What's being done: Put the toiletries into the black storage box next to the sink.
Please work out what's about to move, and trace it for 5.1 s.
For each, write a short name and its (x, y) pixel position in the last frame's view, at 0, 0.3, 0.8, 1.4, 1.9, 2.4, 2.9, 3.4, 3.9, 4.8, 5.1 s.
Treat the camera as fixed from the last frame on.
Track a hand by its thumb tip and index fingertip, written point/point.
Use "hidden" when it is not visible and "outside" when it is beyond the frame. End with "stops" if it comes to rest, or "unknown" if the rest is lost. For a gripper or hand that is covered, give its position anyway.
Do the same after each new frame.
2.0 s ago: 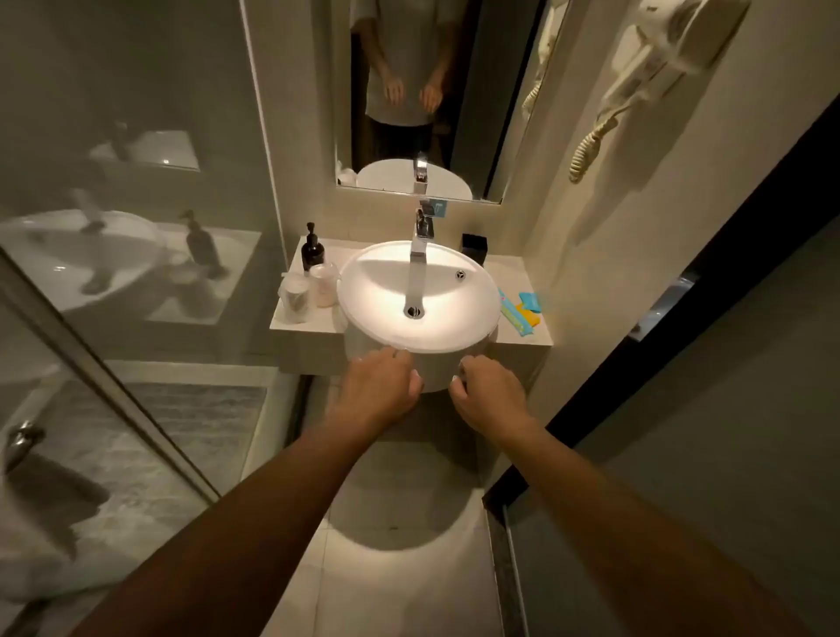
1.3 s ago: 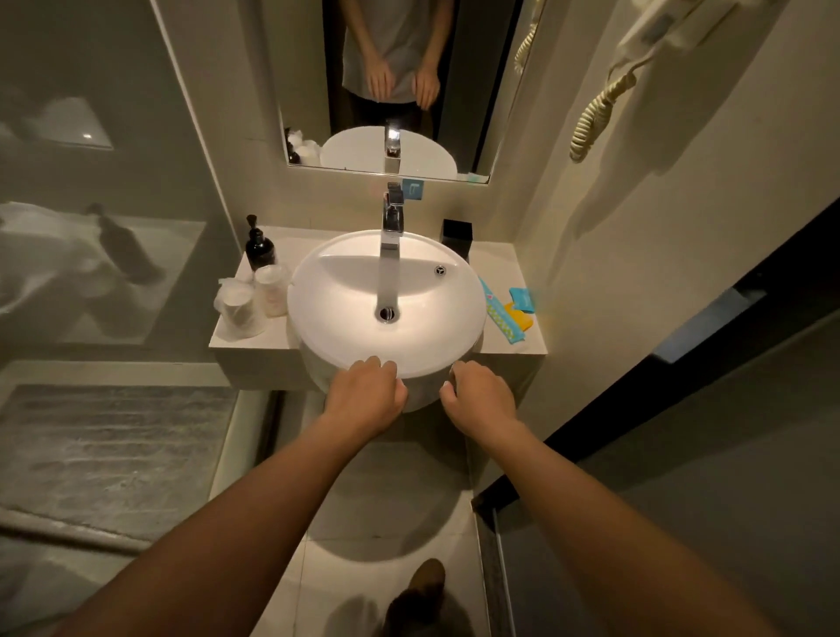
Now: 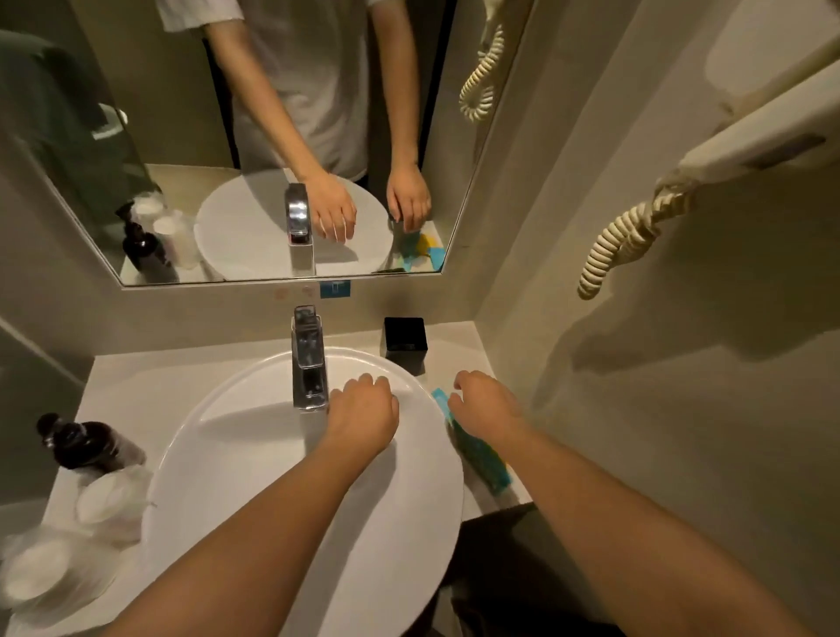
long blue packet with yellow dots: (476, 450) (476, 450) (475, 446) (468, 420) (437, 271) (398, 307) stops
long white packet: hidden hidden hidden hidden (459, 366) (459, 366) (459, 366) (459, 366) (457, 422) (445, 309) (422, 269)
left hand: (385, 391)/(376, 395) (385, 381)/(373, 374) (393, 379)/(356, 351) stops
right hand: (457, 391)/(460, 390) (454, 392)/(458, 392) (438, 414)/(450, 404) (461, 389)/(469, 386) (449, 256)/(449, 253) (405, 295)/(403, 293) (405, 292)/(404, 288) (455, 348)/(457, 343) (452, 436)/(464, 422) (455, 308)/(454, 308) (432, 271)/(431, 273)

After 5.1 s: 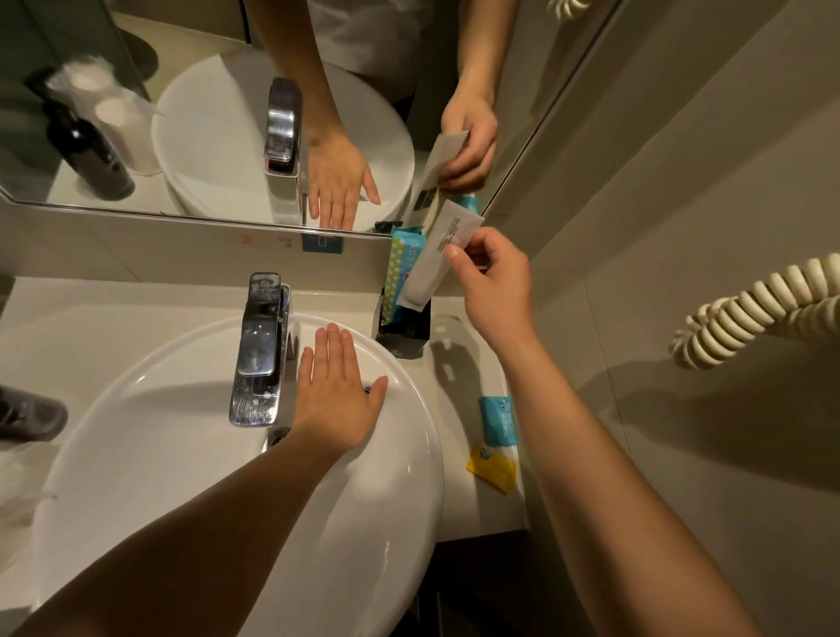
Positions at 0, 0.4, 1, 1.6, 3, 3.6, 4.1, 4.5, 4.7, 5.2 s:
long white packet: (437, 256) (425, 278) (420, 286) (417, 289) (418, 280) stops
small blue sachet: (497, 420) (497, 420) (497, 420) (497, 420) (482, 410) (477, 374) (430, 299) (407, 309) (402, 318) (394, 323)
right hand: (453, 249)/(452, 252) (441, 269)/(433, 271) (436, 274)/(428, 272) (439, 283)/(433, 277) (478, 417)/(495, 402) (484, 361)/(481, 379) (451, 286)/(442, 287) (424, 299)/(421, 300) (417, 306)/(413, 305) (406, 312)/(408, 308)

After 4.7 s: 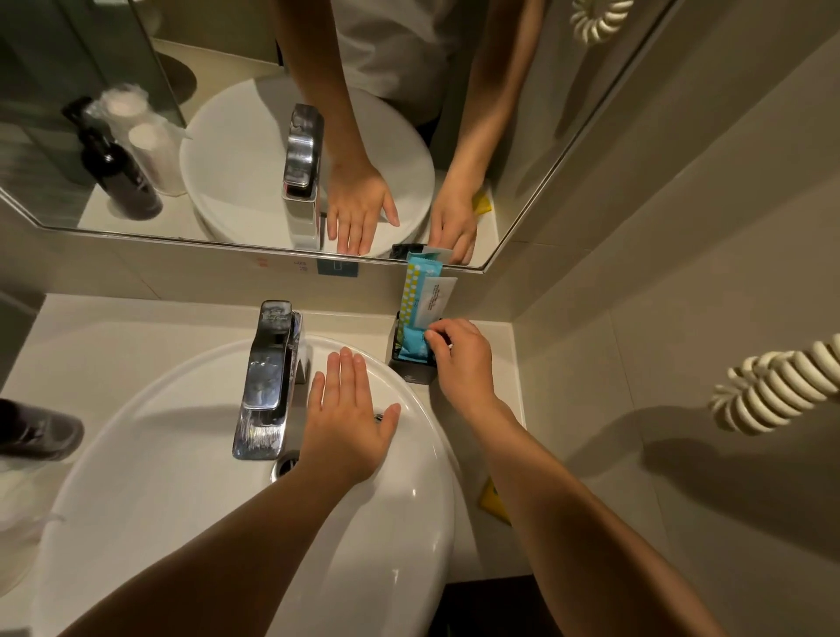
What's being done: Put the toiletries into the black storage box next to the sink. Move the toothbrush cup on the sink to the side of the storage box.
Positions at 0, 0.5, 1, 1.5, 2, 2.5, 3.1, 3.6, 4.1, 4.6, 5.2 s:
small yellow sachet: (492, 502) (492, 502) (492, 502) (492, 500) (495, 496) (478, 422) (425, 343) (418, 348) stops
left hand: (394, 404)/(355, 356) (393, 408)/(354, 361) (392, 408)/(355, 363) (393, 403)/(352, 356) (392, 403)/(352, 355) (394, 401)/(352, 354) (393, 403)/(354, 355) (393, 407)/(354, 360) (392, 401)/(354, 353) (394, 461)/(381, 396) (386, 626)/(363, 527)
right hand: (431, 331)/(428, 330) (421, 336)/(423, 331) (435, 337)/(438, 325) (489, 480)/(508, 462) (489, 501)/(510, 486) (497, 408)/(492, 416) (440, 331)/(434, 336) (435, 339)/(434, 338) (440, 345)/(445, 333) (404, 467)/(449, 398) (394, 613)/(448, 509)

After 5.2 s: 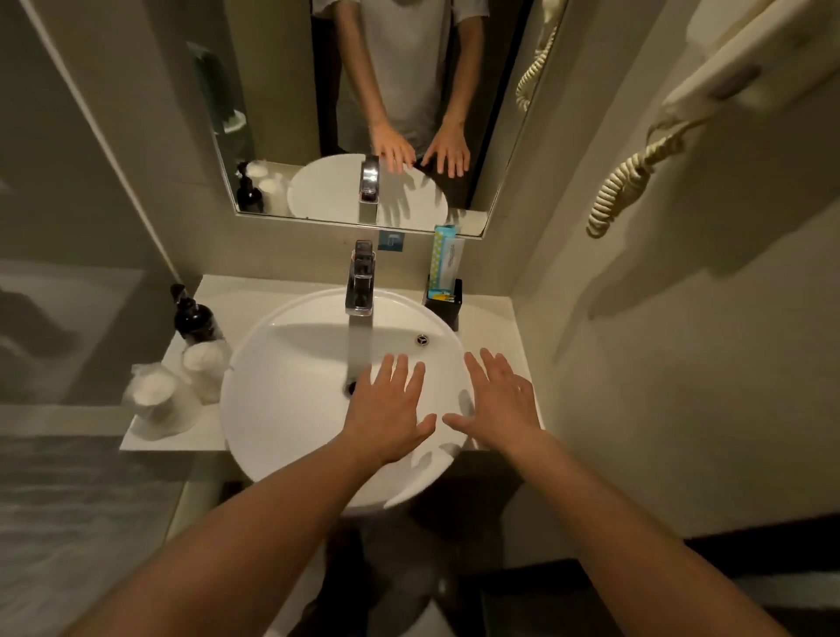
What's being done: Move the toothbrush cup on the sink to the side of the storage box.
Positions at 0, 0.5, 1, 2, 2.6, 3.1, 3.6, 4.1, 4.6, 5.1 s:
plastic-wrapped white cup: (160, 399) (160, 399) (160, 399) (164, 386) (156, 390) (158, 320) (339, 290) (504, 307) (500, 304) (496, 301)
left hand: (435, 412)/(418, 362) (359, 446)/(327, 386) (202, 429)/(156, 384) (161, 411)/(132, 387) (146, 409)/(137, 386) (148, 342)/(140, 302) (327, 302)/(334, 262) (498, 314)/(513, 278) (495, 309)/(507, 284) (493, 305)/(500, 283)
right hand: (440, 413)/(469, 351) (382, 447)/(410, 366) (246, 420)/(263, 346) (172, 410)/(161, 362) (147, 401)/(152, 370) (146, 333)/(149, 290) (340, 300)/(340, 261) (513, 313)/(517, 281) (505, 307)/(513, 283) (501, 304)/(507, 279)

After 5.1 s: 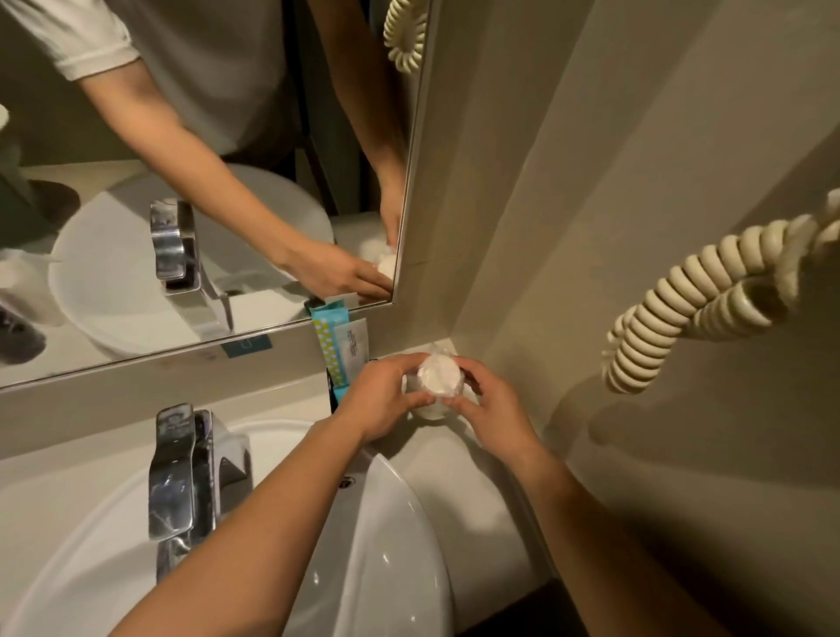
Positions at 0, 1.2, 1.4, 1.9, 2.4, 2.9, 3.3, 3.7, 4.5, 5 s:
left hand: (434, 400)/(436, 357) (431, 390)/(429, 359) (430, 395)/(426, 358) (422, 463)/(406, 409) outside outside outside outside outside outside
right hand: (446, 399)/(445, 360) (443, 404)/(453, 365) (447, 409)/(461, 365) (447, 456)/(463, 395) outside/(352, 572) outside outside outside outside outside

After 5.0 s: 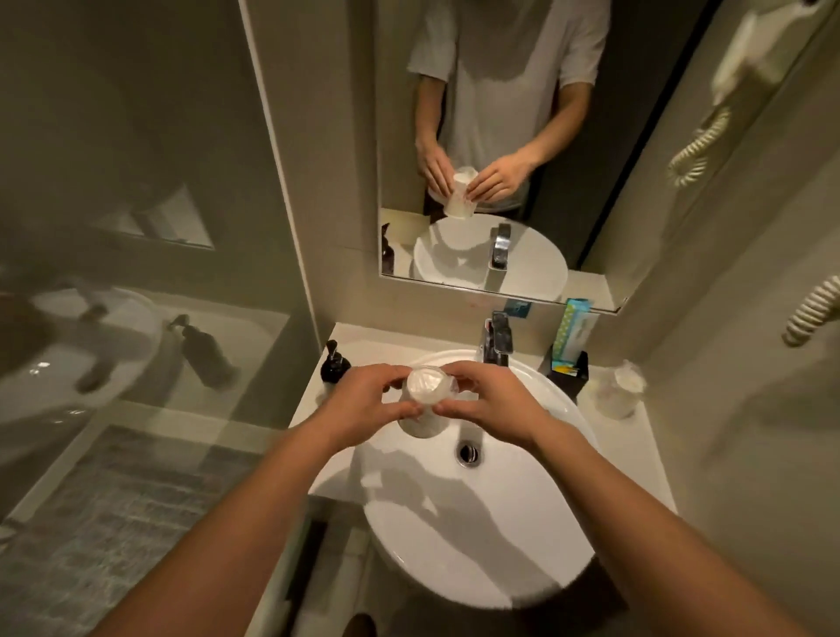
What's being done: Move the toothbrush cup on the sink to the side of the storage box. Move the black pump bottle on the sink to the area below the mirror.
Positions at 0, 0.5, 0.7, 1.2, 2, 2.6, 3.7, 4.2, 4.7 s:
plastic-wrapped white cup: (427, 398) (626, 459) (659, 448) (644, 422) (634, 422) (634, 419) (633, 427) stops
left hand: (421, 410)/(423, 375) (628, 468)/(630, 432) (656, 455)/(661, 425) (638, 428)/(647, 410) (631, 425)/(638, 407) (623, 424)/(620, 402) (448, 492)/(427, 451) (332, 443)/(310, 421) (326, 396)/(313, 370)
right hand: (433, 409)/(434, 375) (640, 473)/(641, 440) (674, 465)/(675, 434) (649, 435)/(657, 412) (641, 436)/(646, 415) (641, 438)/(661, 416) (497, 507)/(501, 446) (383, 442)/(388, 388) (351, 385)/(359, 353)

